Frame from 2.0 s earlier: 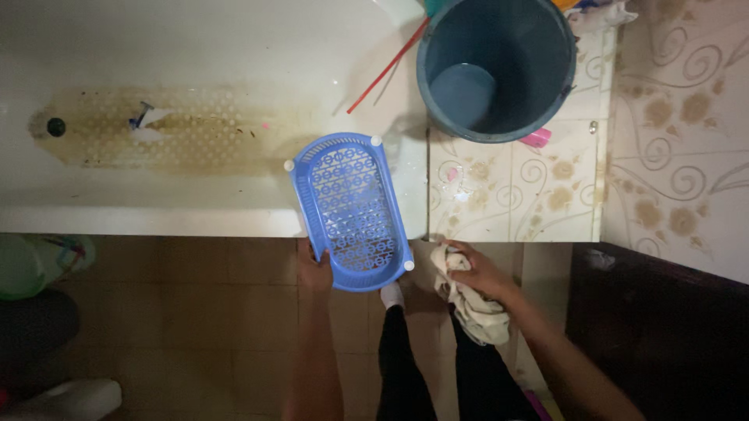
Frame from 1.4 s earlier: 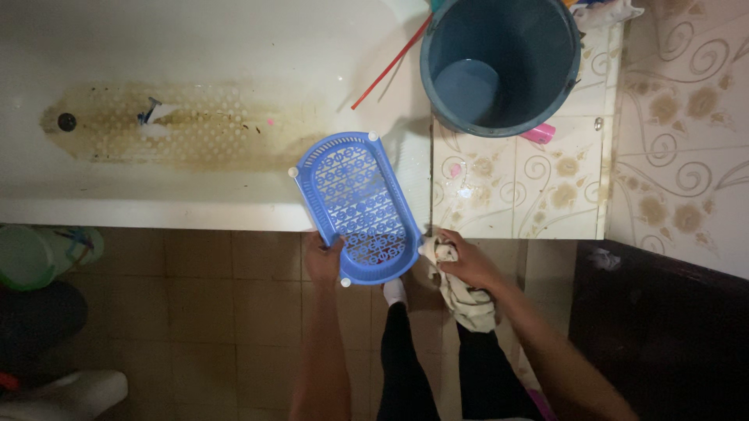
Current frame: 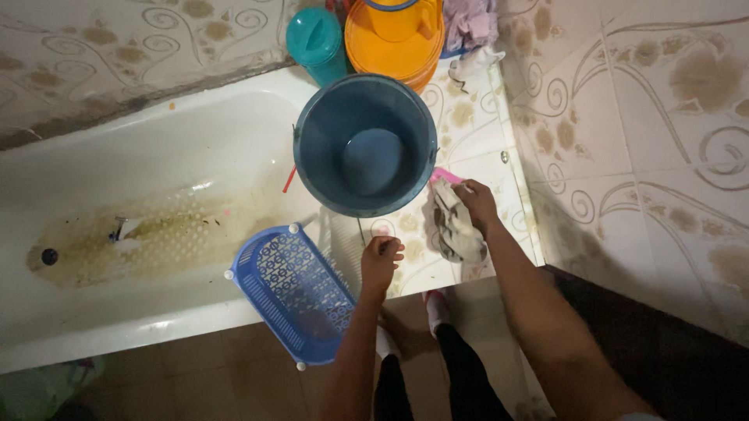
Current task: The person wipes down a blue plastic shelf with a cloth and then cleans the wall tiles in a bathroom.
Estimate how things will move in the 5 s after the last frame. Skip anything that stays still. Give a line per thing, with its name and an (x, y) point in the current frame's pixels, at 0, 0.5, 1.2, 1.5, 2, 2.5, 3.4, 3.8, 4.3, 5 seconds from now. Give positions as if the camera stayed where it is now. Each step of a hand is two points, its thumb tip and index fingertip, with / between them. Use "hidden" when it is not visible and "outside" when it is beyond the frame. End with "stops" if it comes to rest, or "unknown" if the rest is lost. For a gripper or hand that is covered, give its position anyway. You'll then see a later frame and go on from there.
cream and pink cloth: (455, 225) (457, 312) (450, 258) (475, 326) outside outside outside outside outside outside
dark blue bucket: (365, 145) (365, 145) (376, 155) (344, 210) (171, 406) outside outside outside outside outside
pink plastic cylinder: (447, 177) (423, 251) (427, 186) (430, 259) outside outside outside outside outside outside
left hand: (396, 243)/(395, 242) (412, 251)/(414, 247) (360, 202)/(354, 192) (341, 269)/(327, 252) (217, 417)/(203, 396) outside outside outside outside outside
right hand: (453, 189)/(454, 189) (438, 270)/(438, 259) (445, 209)/(449, 196) (459, 267)/(455, 260) (343, 392)/(353, 388) outside outside outside outside outside

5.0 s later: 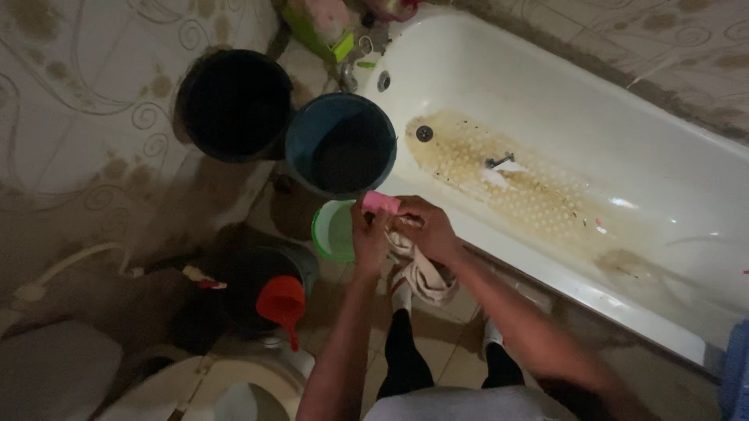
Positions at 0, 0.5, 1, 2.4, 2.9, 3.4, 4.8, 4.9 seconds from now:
cream and pink cloth: (421, 267) (430, 253) (432, 248) outside outside outside outside outside
left hand: (376, 205)/(363, 195) (352, 166)/(341, 169) (348, 173)/(339, 171) outside outside outside outside outside
right hand: (397, 222)/(396, 208) (418, 204)/(416, 200) (431, 201)/(428, 198) outside outside outside outside outside

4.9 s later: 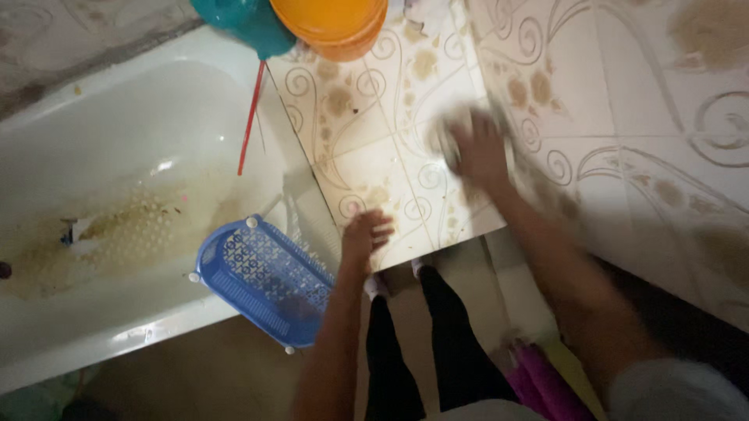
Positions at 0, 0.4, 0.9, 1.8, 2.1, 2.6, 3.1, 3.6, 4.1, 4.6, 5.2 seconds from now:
cream and pink cloth: (466, 136) (458, 208) (445, 240) (358, 184) (420, 104) (365, 158) (400, 141) (401, 141) (406, 148) (377, 189) (416, 152)
left hand: (374, 214)/(383, 214) (379, 233)/(384, 233) (355, 233)/(367, 231) (343, 236)/(332, 226) (343, 237)/(334, 228) (356, 236)/(341, 226) (358, 215)/(333, 207) (359, 210)/(320, 209) (322, 219)/(315, 213) (341, 231)/(332, 217) (355, 232)/(343, 218)
right hand: (455, 161)/(452, 127) (467, 223)/(476, 190) (435, 231)/(431, 201) (374, 191)/(363, 166) (405, 123)/(413, 93) (377, 158)/(365, 147) (407, 166)/(400, 138) (408, 169)/(401, 140) (411, 162)/(407, 131) (377, 218)/(359, 195) (423, 165)/(414, 150)

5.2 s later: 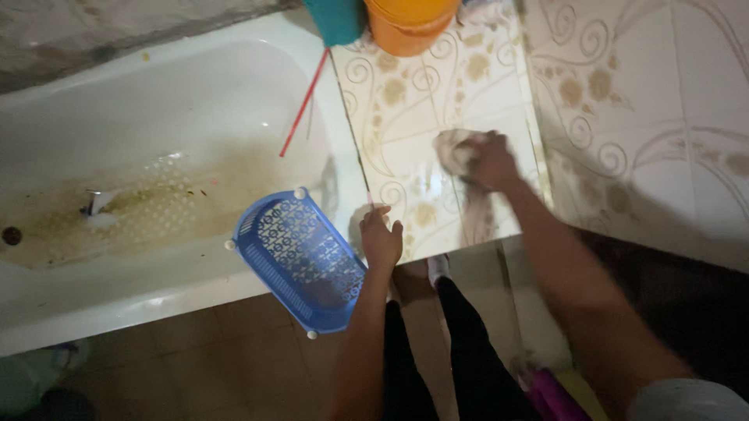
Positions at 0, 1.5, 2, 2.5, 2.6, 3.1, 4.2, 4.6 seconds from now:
cream and pink cloth: (465, 157) (422, 221) (377, 170) (381, 132) (363, 144) (374, 136) (407, 191) (440, 118)
left hand: (399, 224)/(388, 209) (400, 229)/(389, 204) (409, 238)/(400, 213) (406, 233)/(397, 214) (404, 232)/(395, 214) (351, 173)/(339, 147) (372, 213)/(362, 189) (383, 219)/(371, 196)
right hand: (469, 169)/(462, 154) (425, 234)/(417, 218) (391, 183)/(376, 166) (396, 132)/(385, 120) (375, 154)/(363, 143) (370, 156)/(363, 141) (407, 198)/(407, 176) (416, 130)/(422, 104)

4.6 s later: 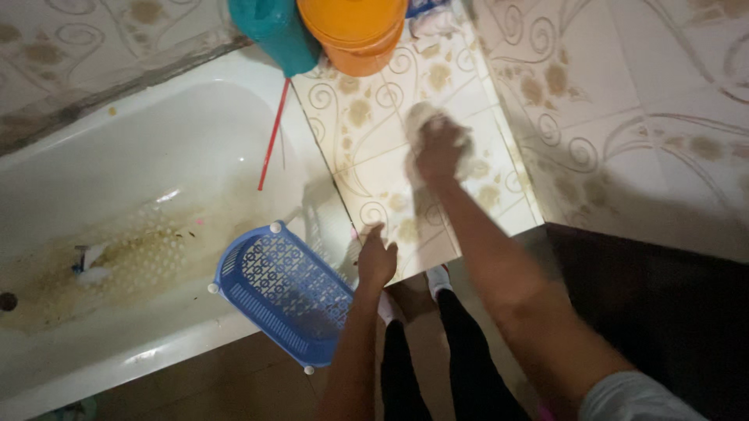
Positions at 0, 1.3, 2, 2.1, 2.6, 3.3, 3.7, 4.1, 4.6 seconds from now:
cream and pink cloth: (435, 138) (520, 212) (496, 290) (511, 277) (479, 292) (484, 286) (458, 290) (466, 272) (421, 326)
left hand: (392, 244)/(376, 223) (412, 262)/(396, 247) (408, 270)/(404, 258) (413, 270)/(410, 257) (470, 278)/(430, 234) (398, 313)/(366, 264) (425, 305)/(399, 269) (361, 293)/(350, 259) (378, 346)/(365, 314)
right hand: (413, 153)/(416, 127) (493, 228)/(503, 208) (512, 288)/(498, 260) (516, 284)/(504, 260) (515, 283)/(494, 252) (495, 259)/(494, 244) (556, 298)/(537, 267) (577, 246)/(575, 222) (492, 301)/(425, 281)

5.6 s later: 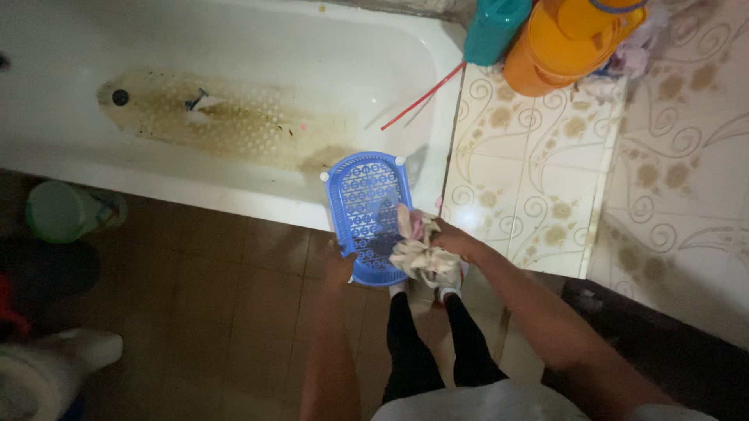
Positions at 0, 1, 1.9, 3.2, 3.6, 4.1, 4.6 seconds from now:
blue plastic shelf basket: (371, 218) (529, 173) (611, 147) (598, 154) stops
cream and pink cloth: (424, 251) (590, 225) (646, 179) (585, 216) (478, 236) (379, 302) (330, 367)
left hand: (355, 252)/(346, 242) (491, 214)/(482, 195) (580, 169)/(564, 160) (539, 189)/(563, 188) (421, 293)/(412, 210) (425, 376)/(331, 285) (342, 404)/(274, 376)
right hand: (429, 248)/(426, 223) (599, 229)/(600, 194) (662, 173)/(662, 161) (634, 228)/(617, 195) (486, 249)/(519, 198) (406, 302)/(390, 279) (367, 334)/(345, 303)

